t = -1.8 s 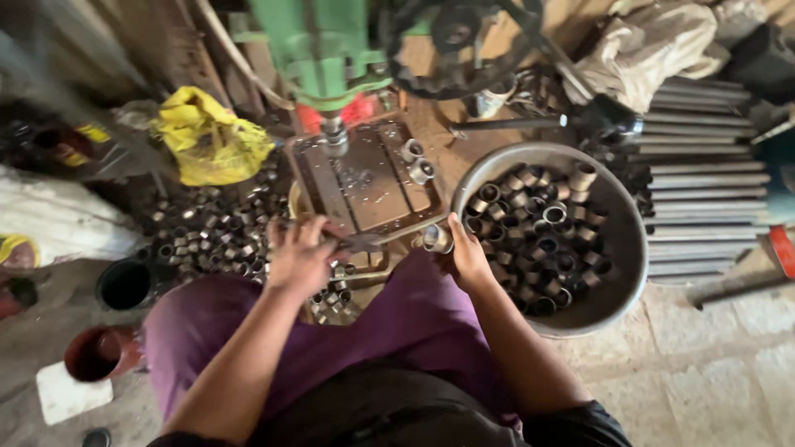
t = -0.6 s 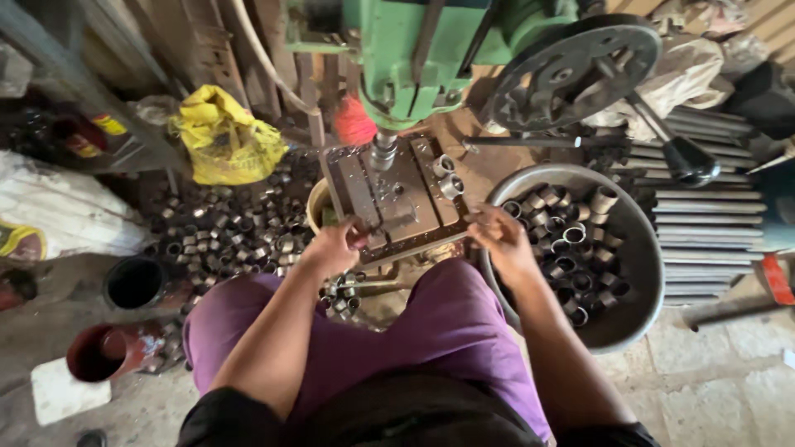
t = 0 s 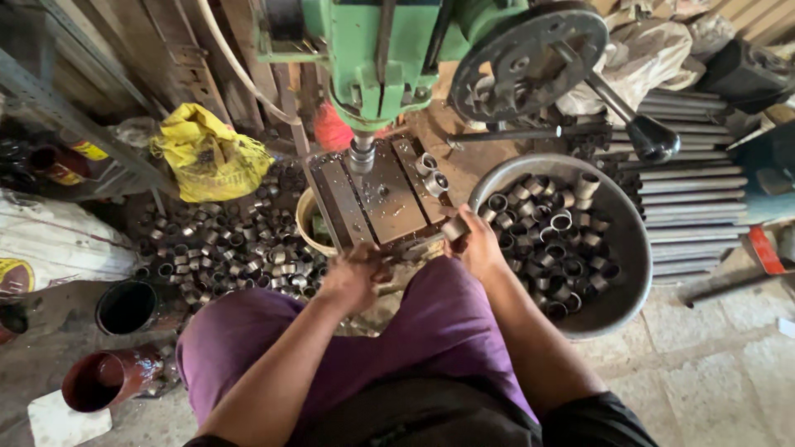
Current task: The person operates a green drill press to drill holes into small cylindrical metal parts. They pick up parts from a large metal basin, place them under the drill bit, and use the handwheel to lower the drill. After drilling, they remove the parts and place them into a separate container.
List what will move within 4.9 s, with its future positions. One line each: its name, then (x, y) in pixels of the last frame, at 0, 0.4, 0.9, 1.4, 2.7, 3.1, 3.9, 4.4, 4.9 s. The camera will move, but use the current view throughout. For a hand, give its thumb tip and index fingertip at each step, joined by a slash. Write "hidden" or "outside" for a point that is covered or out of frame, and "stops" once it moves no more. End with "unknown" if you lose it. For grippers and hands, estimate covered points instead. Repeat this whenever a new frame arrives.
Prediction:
metal pliers: (407, 246) (400, 254) (356, 229) (337, 217) stops
black handwheel with lever: (528, 62) (528, 62) (528, 62) (538, 65) (549, 63) (558, 63) (565, 64) (569, 63) (576, 70)
short metal sleeve: (453, 228) (438, 245) (375, 209) (355, 198) stops
left hand: (364, 283)/(386, 270) (378, 273)/(384, 263) (340, 241)/(330, 234) (328, 228)/(319, 219) (327, 230)/(317, 221) (329, 227)/(317, 219) (330, 229)/(316, 220) stops
right hand: (467, 206)/(443, 211) (439, 218)/(427, 217) (462, 213)/(469, 189) (610, 106)/(612, 84) (537, 136)/(539, 156) (536, 135)/(532, 150) (533, 133)/(528, 147) (516, 123)/(510, 139) (564, 16)/(551, 23)

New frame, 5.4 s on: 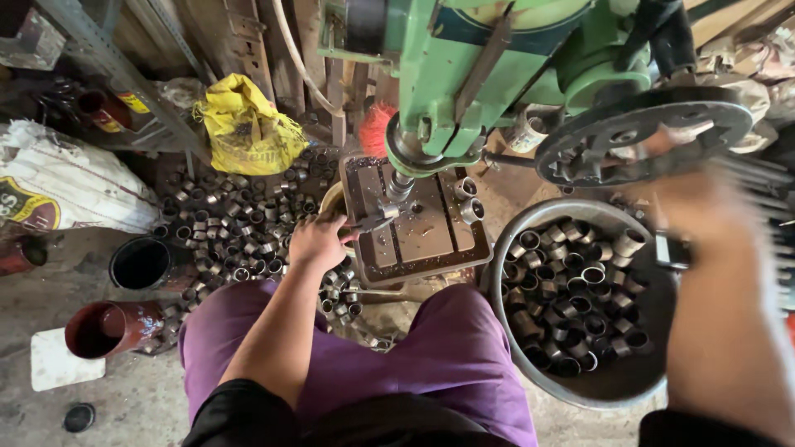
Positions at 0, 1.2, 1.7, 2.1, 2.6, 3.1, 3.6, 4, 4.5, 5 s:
metal pliers: (370, 223) (370, 224) (368, 227) (357, 228) (360, 233) (364, 239) (416, 278) (415, 273) (413, 267) (377, 231)
black handwheel with lever: (641, 137) (608, 134) (609, 150) (639, 134) stops
short metal sleeve: hidden hidden hidden hidden hidden (595, 236) (508, 278) (461, 264) (449, 255) (397, 215)
left hand: (356, 233)/(345, 223) (356, 238)/(346, 227) (351, 240)/(342, 231) (329, 251)/(328, 237) (297, 260)/(268, 237) (335, 271)/(342, 258) (384, 290)/(394, 284) (391, 293)/(403, 283) (378, 278)/(394, 274) (357, 240)/(350, 228)
right hand: (660, 142)/(645, 122) (581, 183)/(584, 184) (663, 241)/outside (695, 303)/(766, 302) (593, 256)/(600, 248) (578, 237)/(590, 232) (523, 273)/(528, 259) (468, 260)/(471, 245) (456, 252)/(459, 238) (529, 248)/(532, 231)

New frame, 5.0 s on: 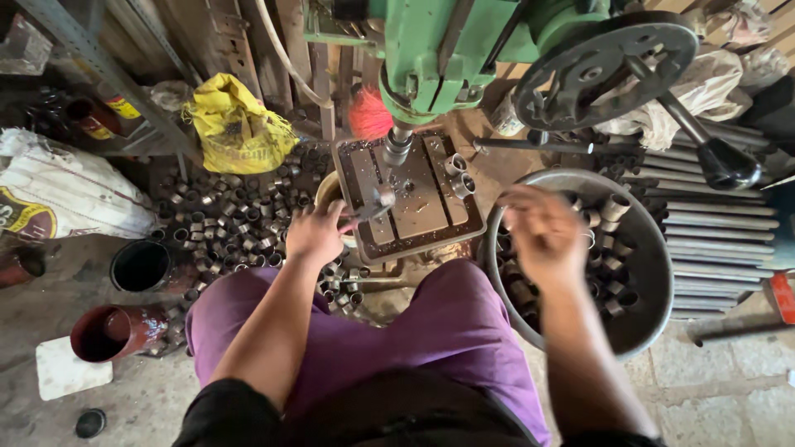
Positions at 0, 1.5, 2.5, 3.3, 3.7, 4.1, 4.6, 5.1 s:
black handwheel with lever: (602, 72) (604, 91) (614, 88) (620, 87) (625, 94) (628, 100) (627, 105) (613, 97)
right hand: (512, 209)/(513, 192) (586, 159)/(583, 157) (577, 149)/(581, 146) (570, 145)/(570, 148) (590, 121)/(559, 128) (669, 39)/(644, 42) (610, 169)/(612, 164) (601, 165)/(600, 169)

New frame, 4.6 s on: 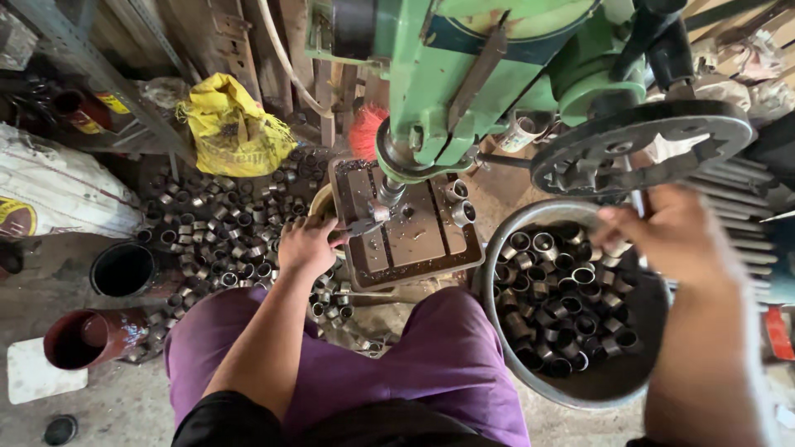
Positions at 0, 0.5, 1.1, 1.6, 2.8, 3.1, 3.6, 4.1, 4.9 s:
metal pliers: (360, 227) (362, 227) (360, 224) (352, 229) (357, 261) (365, 266) (392, 285) (407, 275) (366, 230)
black handwheel with lever: (638, 148) (625, 142) (627, 136) (594, 140) (624, 151) stops
short metal sleeve: hidden hidden hidden hidden (608, 279) (612, 275) (518, 267) (439, 261) (385, 215)
left hand: (342, 238)/(335, 220) (344, 239)/(335, 223) (344, 239)/(333, 226) (336, 242)/(327, 231) (329, 287)/(336, 272) (340, 286)/(347, 275) (365, 302)/(377, 291) (373, 306)/(393, 292) (354, 241)/(346, 232)
right hand: (616, 211)/(618, 204) (607, 208)/(606, 212) (599, 201)/(591, 196) (692, 233)/outside (624, 269)/(620, 263) (613, 276)/(620, 274) (515, 284)/(530, 267) (451, 278)/(448, 269) (680, 256)/(692, 243)

